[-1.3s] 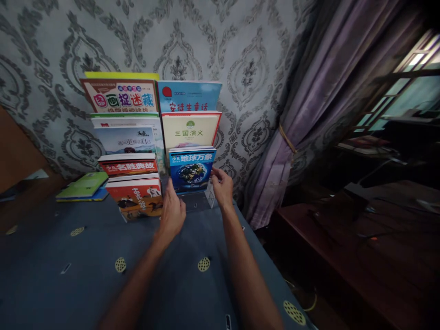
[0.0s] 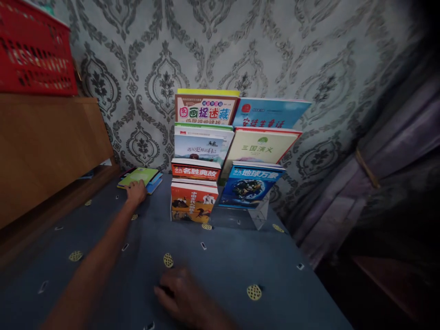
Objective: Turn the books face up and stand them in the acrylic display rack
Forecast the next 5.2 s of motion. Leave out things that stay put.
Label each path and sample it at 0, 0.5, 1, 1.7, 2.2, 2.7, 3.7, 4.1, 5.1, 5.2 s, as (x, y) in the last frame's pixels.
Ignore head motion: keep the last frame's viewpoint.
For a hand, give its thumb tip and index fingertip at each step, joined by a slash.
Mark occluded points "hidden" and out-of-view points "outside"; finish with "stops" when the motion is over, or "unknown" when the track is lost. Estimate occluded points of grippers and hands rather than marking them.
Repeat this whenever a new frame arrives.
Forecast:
green book with girl on cover: (138, 177) (133, 194) (126, 217) (153, 258) (170, 270) (163, 274) (174, 318) outside (188, 299) (188, 300)
right hand: (155, 295)/(163, 303) (157, 290)/(165, 300) (157, 289)/(165, 300) (171, 266)/(166, 274) (154, 275)/(161, 248) (181, 273)/(188, 247) (207, 274)/(198, 262) (186, 275)/(188, 256) (171, 259)/(174, 240) (180, 266)/(182, 246)

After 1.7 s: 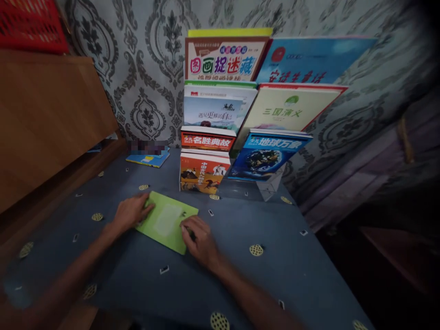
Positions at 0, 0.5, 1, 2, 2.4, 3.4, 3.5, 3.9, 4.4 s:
green book with girl on cover: (166, 221) (182, 231) (175, 234) (186, 266) (196, 278) (199, 253) (199, 254) (196, 256) (197, 259)
left hand: (152, 204)/(149, 201) (164, 218)/(174, 209) (185, 230)/(194, 219) (165, 245)/(157, 245) (176, 259)/(175, 252) (217, 293)/(211, 258) (217, 294)/(211, 260) (202, 280)/(207, 248) (187, 222)/(192, 209)
right hand: (183, 227)/(179, 233) (167, 234)/(172, 213) (191, 233)/(197, 214) (215, 235)/(206, 226) (196, 235)/(197, 220) (182, 222)/(184, 208) (190, 228)/(192, 213) (204, 269)/(204, 244) (197, 321)/(197, 271)

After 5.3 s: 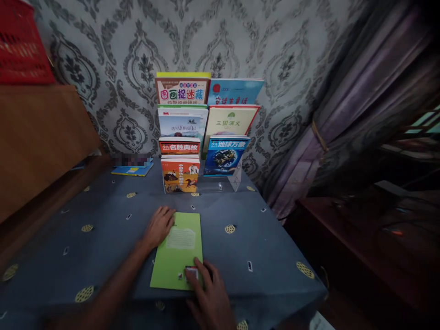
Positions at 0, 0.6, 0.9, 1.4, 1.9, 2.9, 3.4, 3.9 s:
green book with girl on cover: (179, 248) (166, 255) (168, 252) (189, 232) stops
left hand: (173, 216)/(176, 212) (160, 214)/(153, 222) (151, 204)/(167, 211) (183, 219)/(169, 205) (172, 209)/(172, 213) (177, 218)/(177, 209) (217, 291)/(229, 268) (183, 257)/(188, 236)
right hand: (199, 297)/(184, 271) (173, 320)/(172, 262) (170, 269)/(175, 234) (203, 214)/(184, 216) (202, 207)/(199, 206) (201, 211)/(195, 203) (202, 210)/(195, 203) (192, 238)/(191, 221)

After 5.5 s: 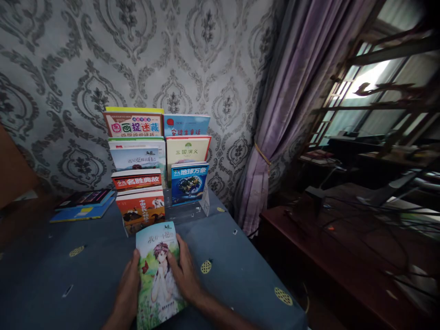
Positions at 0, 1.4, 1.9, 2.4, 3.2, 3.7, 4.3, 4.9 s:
green book with girl on cover: (161, 273) (169, 273) (168, 274) (170, 274) (163, 274) (167, 275) (165, 267) (164, 273)
left hand: (143, 250)/(148, 250) (147, 251)/(155, 250) (147, 253)/(155, 253) (149, 253)/(155, 248) (133, 247)/(133, 244) (97, 204)/(101, 195) (107, 208)/(108, 203) (105, 213)/(109, 206)
right hand: (169, 254)/(175, 235) (182, 238)/(175, 242) (182, 238)/(176, 243) unknown

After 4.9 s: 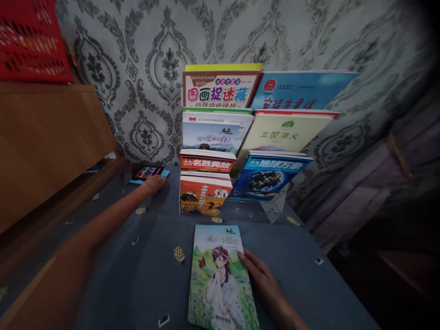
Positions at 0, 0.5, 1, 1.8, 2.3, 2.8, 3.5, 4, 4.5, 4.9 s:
green book with girl on cover: (221, 274) (221, 278) (221, 278) (216, 277) (234, 291) (229, 276) (238, 270) (253, 250) (290, 255) (310, 253)
dark and blue covered book: (148, 175) (144, 184) (136, 193) (135, 199) stops
left hand: (161, 185)/(164, 179) (143, 201)/(155, 193) (138, 211)/(138, 197) (199, 239)/(194, 233) (215, 243)/(213, 239) (203, 237)/(206, 232) (217, 273)/(210, 273) (225, 262)/(219, 251) (251, 252)/(249, 244) (259, 207)/(240, 186)
right hand: (235, 253)/(226, 247) (235, 257)/(227, 249) (233, 260)/(226, 250) (247, 266)/(231, 253) unknown

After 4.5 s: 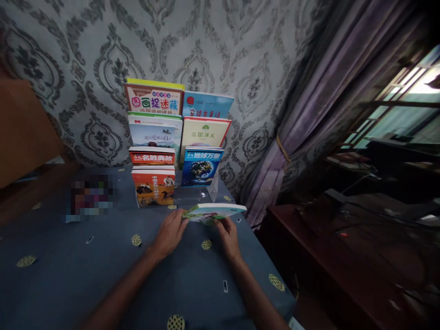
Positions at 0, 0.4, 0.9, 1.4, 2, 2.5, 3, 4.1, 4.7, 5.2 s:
green book with girl on cover: (213, 214) (227, 211) (229, 216) (226, 217) (222, 218) (230, 201) (227, 163) (214, 162) stops
left hand: (188, 217)/(190, 214) (197, 187)/(186, 175) (198, 186)/(184, 172) (195, 186)/(184, 172) (194, 182)/(198, 176) (197, 172)/(197, 177) (188, 162)/(194, 171) (197, 162)/(196, 151) (207, 144)/(209, 135) (200, 154)/(212, 138)
right hand: (213, 218)/(212, 214) (221, 217)/(221, 215) (223, 219)/(224, 220) unknown

